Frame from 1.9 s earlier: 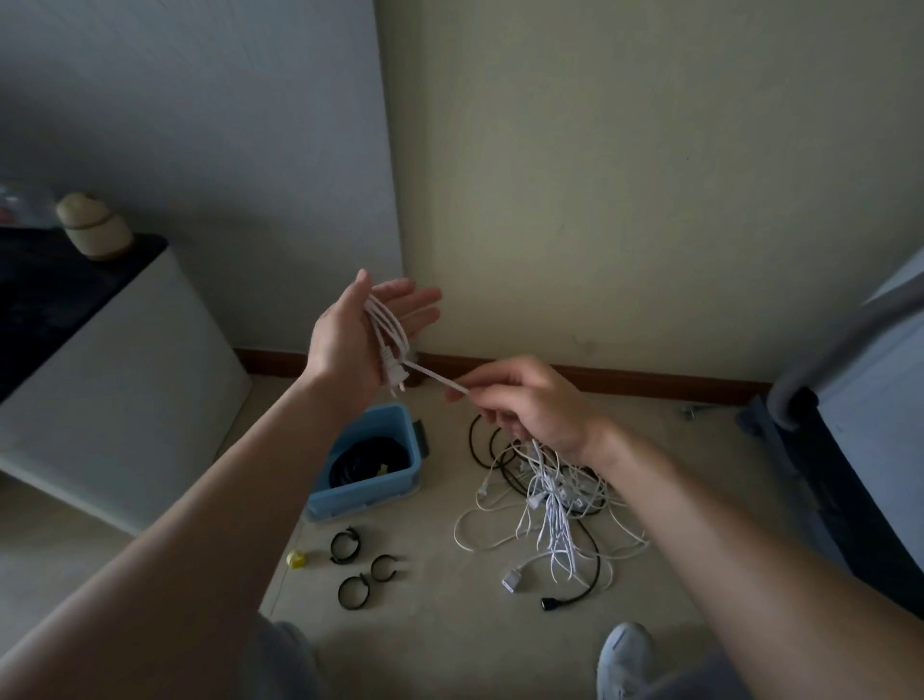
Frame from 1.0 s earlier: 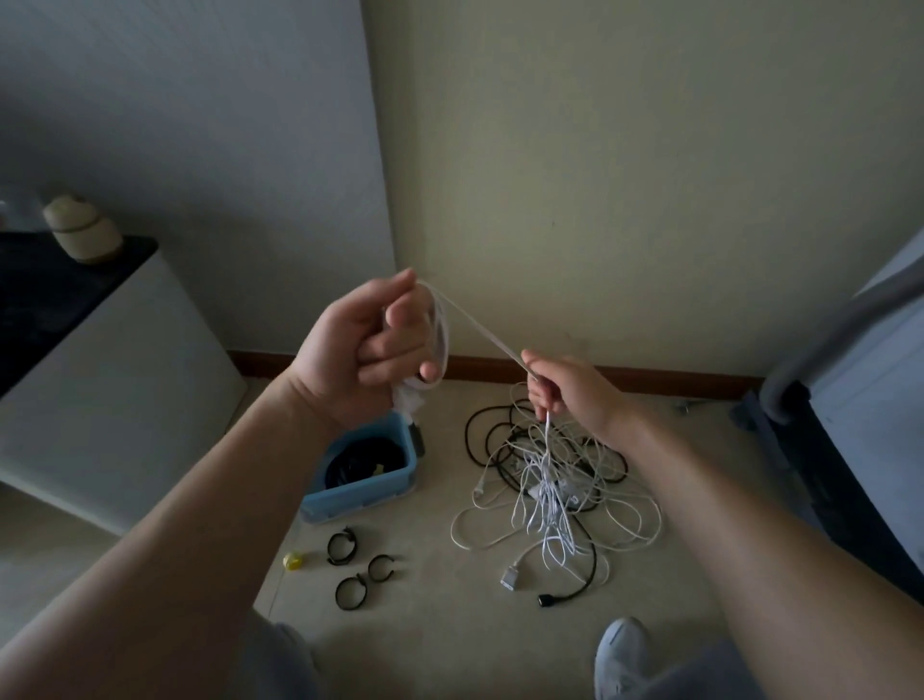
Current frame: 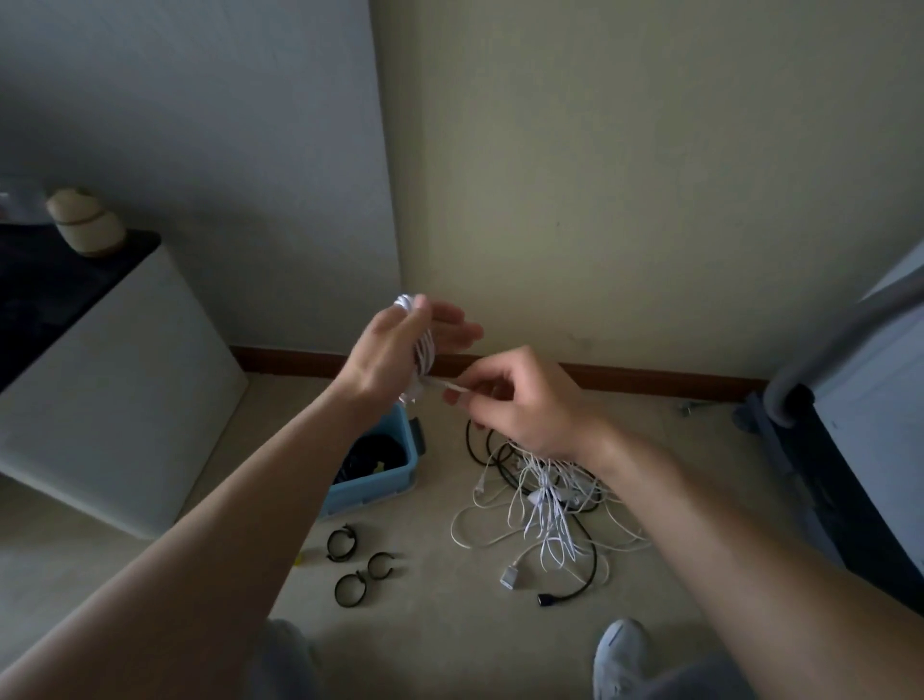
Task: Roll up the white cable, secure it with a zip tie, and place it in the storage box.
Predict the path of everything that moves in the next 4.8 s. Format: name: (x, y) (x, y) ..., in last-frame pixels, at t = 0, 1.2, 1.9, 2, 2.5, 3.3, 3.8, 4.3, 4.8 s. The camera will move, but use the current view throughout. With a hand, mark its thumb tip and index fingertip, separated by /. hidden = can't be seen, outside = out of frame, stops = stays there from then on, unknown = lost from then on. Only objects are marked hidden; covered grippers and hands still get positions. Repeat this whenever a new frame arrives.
white cable with plug: (424, 351) (407, 344) (359, 324) (371, 327) (456, 393) (416, 331) (380, 322) (436, 378) (447, 391)
left hand: (421, 299)/(458, 326) (388, 270)/(417, 285) (325, 255)/(383, 274) (355, 265)/(407, 297) (473, 321)/(497, 420) (423, 290)/(435, 318) (324, 252)/(380, 277) (444, 306)/(478, 388) (485, 381)/(466, 416)
right hand: (450, 396)/(447, 402) (488, 386)/(488, 423) (475, 383)/(462, 404) (473, 373)/(465, 393) (494, 340)/(487, 346) (485, 385)/(499, 426) (476, 395)/(469, 404) (476, 360)/(484, 354) (463, 366)/(487, 349)

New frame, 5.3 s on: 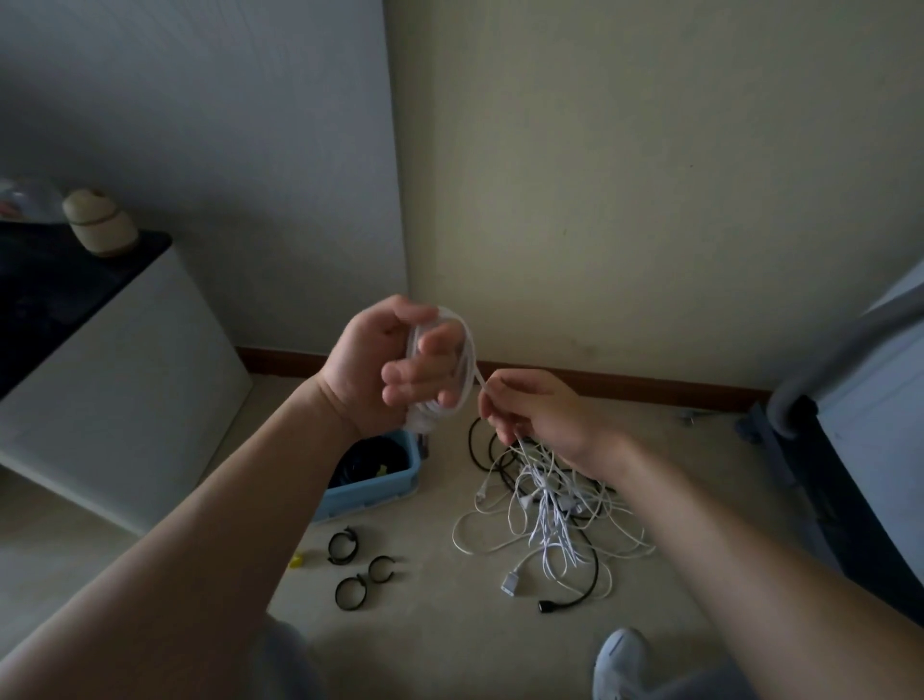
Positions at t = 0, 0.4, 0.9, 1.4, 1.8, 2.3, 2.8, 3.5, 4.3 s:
white cable with plug: (465, 364) (385, 332) (390, 338) (461, 401) (465, 411) (424, 362) (388, 324) (457, 393) (465, 360)
left hand: (449, 322)/(440, 350) (338, 272)/(381, 290) (362, 273)/(422, 309) (482, 325)/(497, 428) (503, 397)/(486, 425) (415, 290)/(434, 318) (335, 265)/(396, 275) (465, 318)/(489, 429) (446, 306)/(441, 348)
right hand: (484, 382)/(481, 415) (482, 443)/(497, 461) (478, 388)/(468, 402) (486, 372)/(485, 367) (492, 370)/(507, 362) (481, 401)/(485, 444) (478, 418)/(491, 440) (481, 379)/(479, 388) (514, 365)/(514, 397)

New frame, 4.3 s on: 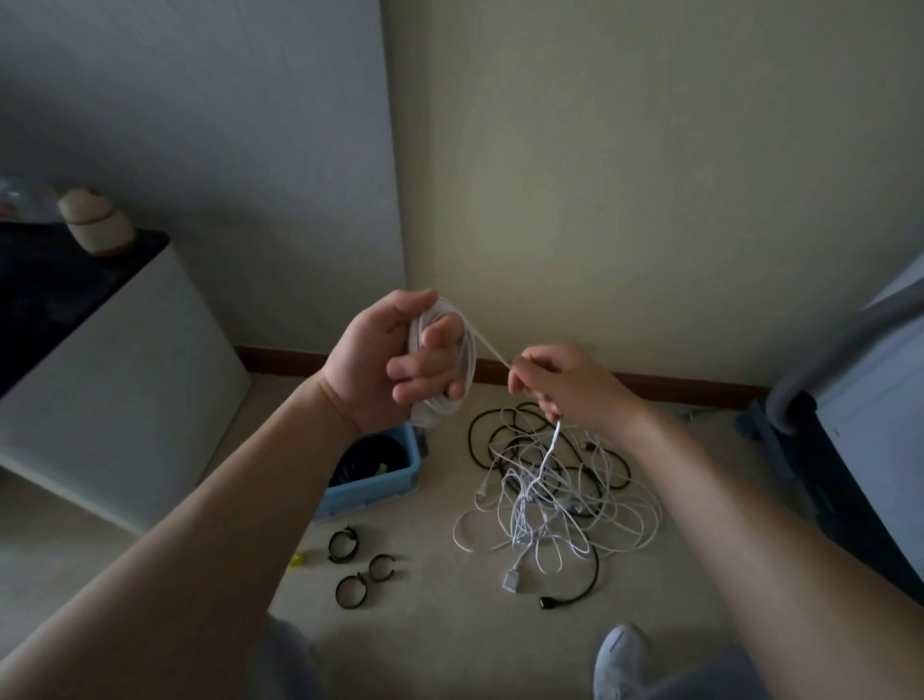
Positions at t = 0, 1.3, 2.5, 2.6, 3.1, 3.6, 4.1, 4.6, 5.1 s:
white cable with plug: (465, 358) (458, 375) (461, 360) (438, 355) (382, 316) (448, 369) (468, 415) (437, 345) (379, 311)
left hand: (445, 304)/(441, 345) (479, 315)/(496, 395) (437, 326)/(436, 348) (411, 297)/(424, 315) (341, 259)/(407, 276) (454, 304)/(491, 385) (511, 386)/(501, 437) (451, 301)/(473, 342) (320, 248)/(394, 262)
right hand: (513, 363)/(514, 394) (494, 360)/(492, 414) (500, 378)/(513, 419) (504, 384)/(515, 422) (475, 396)/(475, 418) (501, 356)/(486, 388) (508, 348)/(520, 362) (498, 366)/(501, 404) (490, 394)/(481, 415)

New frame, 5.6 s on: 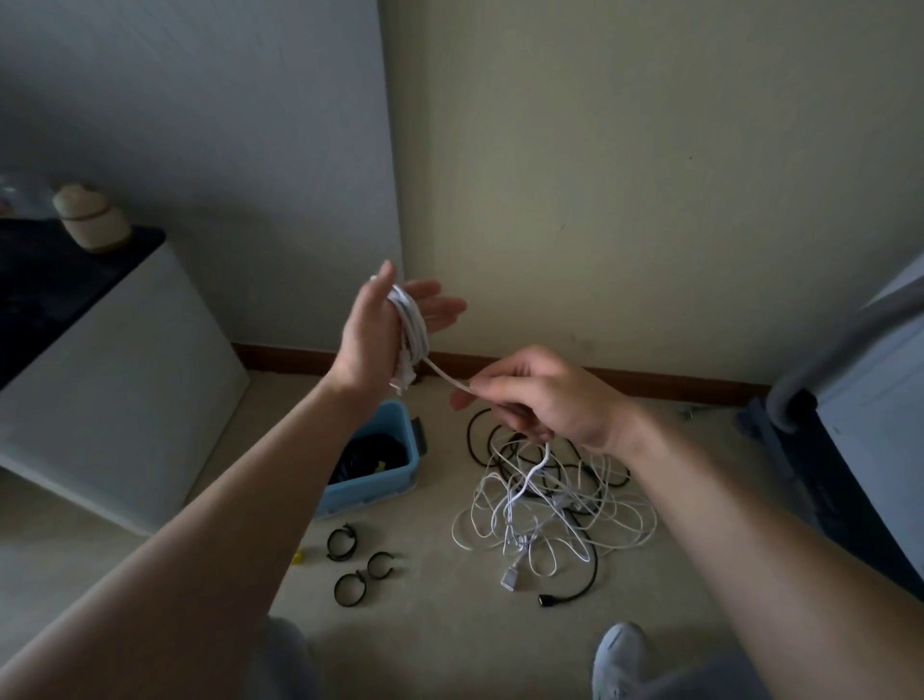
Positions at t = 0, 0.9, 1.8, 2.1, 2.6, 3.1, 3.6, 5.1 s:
white cable with plug: (413, 329) (465, 385) (393, 318) (396, 318) (442, 365) (480, 410) (405, 318) (491, 415)
left hand: (391, 265)/(442, 293) (500, 379)/(483, 399) (348, 257)/(421, 268) (374, 262)/(422, 276) (453, 300)/(468, 383) (510, 334)/(497, 453) (406, 270)/(424, 315) (524, 349)/(517, 464)
right hand: (472, 383)/(457, 409) (520, 352)/(522, 361) (467, 401)/(460, 417) (479, 413)/(496, 426) (478, 383)/(479, 392) (530, 363)/(516, 353) (517, 414)/(508, 428) (507, 360)/(513, 353)

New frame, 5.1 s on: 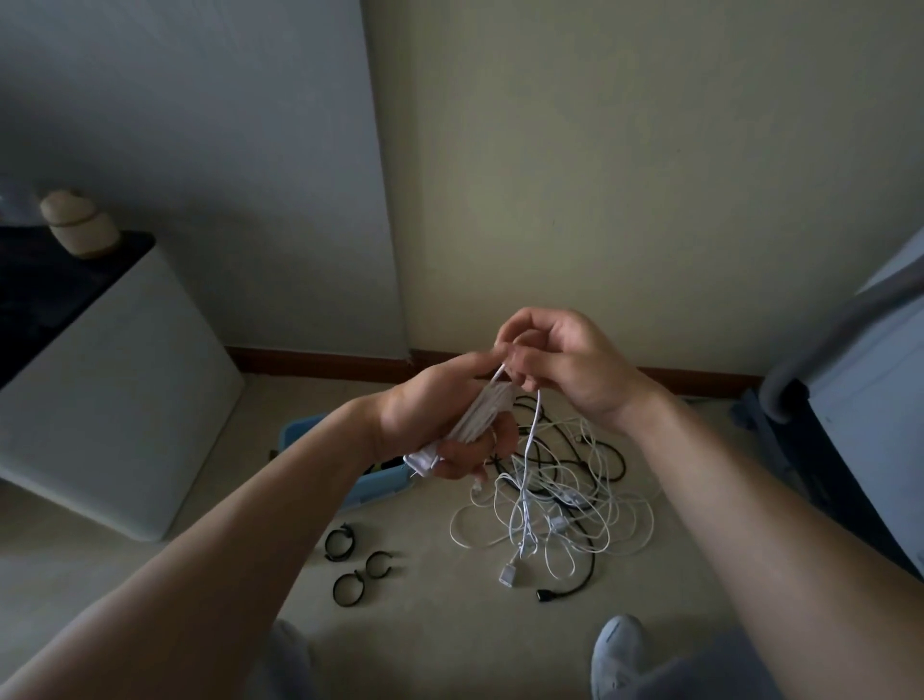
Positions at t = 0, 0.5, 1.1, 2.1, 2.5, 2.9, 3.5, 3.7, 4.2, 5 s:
white cable with plug: (479, 411) (429, 344) (394, 326) (477, 409) (422, 342) (380, 314) (439, 369) (455, 398) (456, 371) (394, 332)
left hand: (510, 345)/(506, 459) (438, 300)/(460, 357) (352, 265)/(428, 299) (493, 333)/(499, 460) (399, 267)/(474, 354) (315, 253)/(408, 275) (442, 299)/(470, 392) (480, 333)/(478, 430) (493, 365)/(466, 407) (369, 290)/(390, 294)
right hand: (494, 356)/(500, 349) (482, 379)/(493, 422) (470, 387)/(486, 409) (497, 351)/(513, 371) (477, 378)/(487, 417) (455, 416)/(466, 436) (468, 381)/(479, 395) (473, 370)/(495, 366) (502, 347)/(505, 369) (476, 398)/(470, 409)

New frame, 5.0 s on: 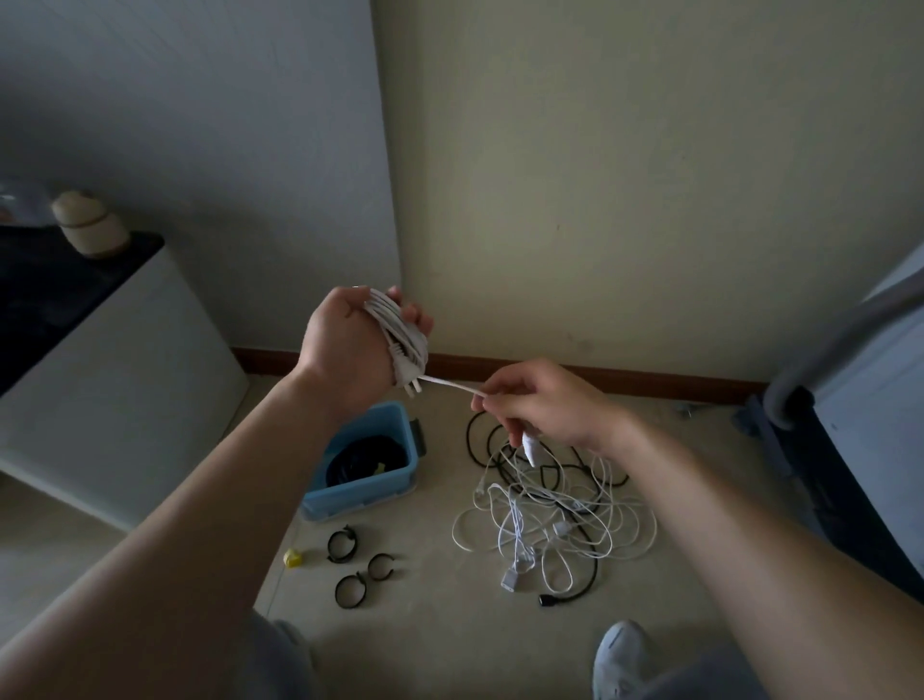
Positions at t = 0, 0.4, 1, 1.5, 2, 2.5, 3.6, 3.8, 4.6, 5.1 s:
white cable with plug: (401, 335) (429, 362) (483, 398) (448, 407) (342, 489) (310, 518) (332, 465) (335, 430) (406, 348) (427, 330)
black curled zip tie: (381, 567) (381, 567) (381, 567) (381, 567) (381, 567) (381, 567) (399, 484) (404, 445) (467, 325) (467, 322)
left hand: (378, 293)/(398, 297) (419, 318)/(449, 339) (502, 341)/(530, 416) (459, 384)/(481, 418) (363, 457)/(366, 491) (324, 498)/(334, 519) (333, 436)/(365, 455) (329, 393)/(370, 412) (390, 307)/(455, 311) (413, 291)/(470, 294)
right hand: (482, 401)/(476, 412) (505, 358)/(486, 350) (488, 344)/(489, 359) (459, 357)/(460, 387) (391, 487)/(390, 493) (383, 562)/(379, 562) (392, 489)/(385, 474) (400, 440)/(389, 426) (479, 345)/(461, 307) (473, 342)/(446, 312)

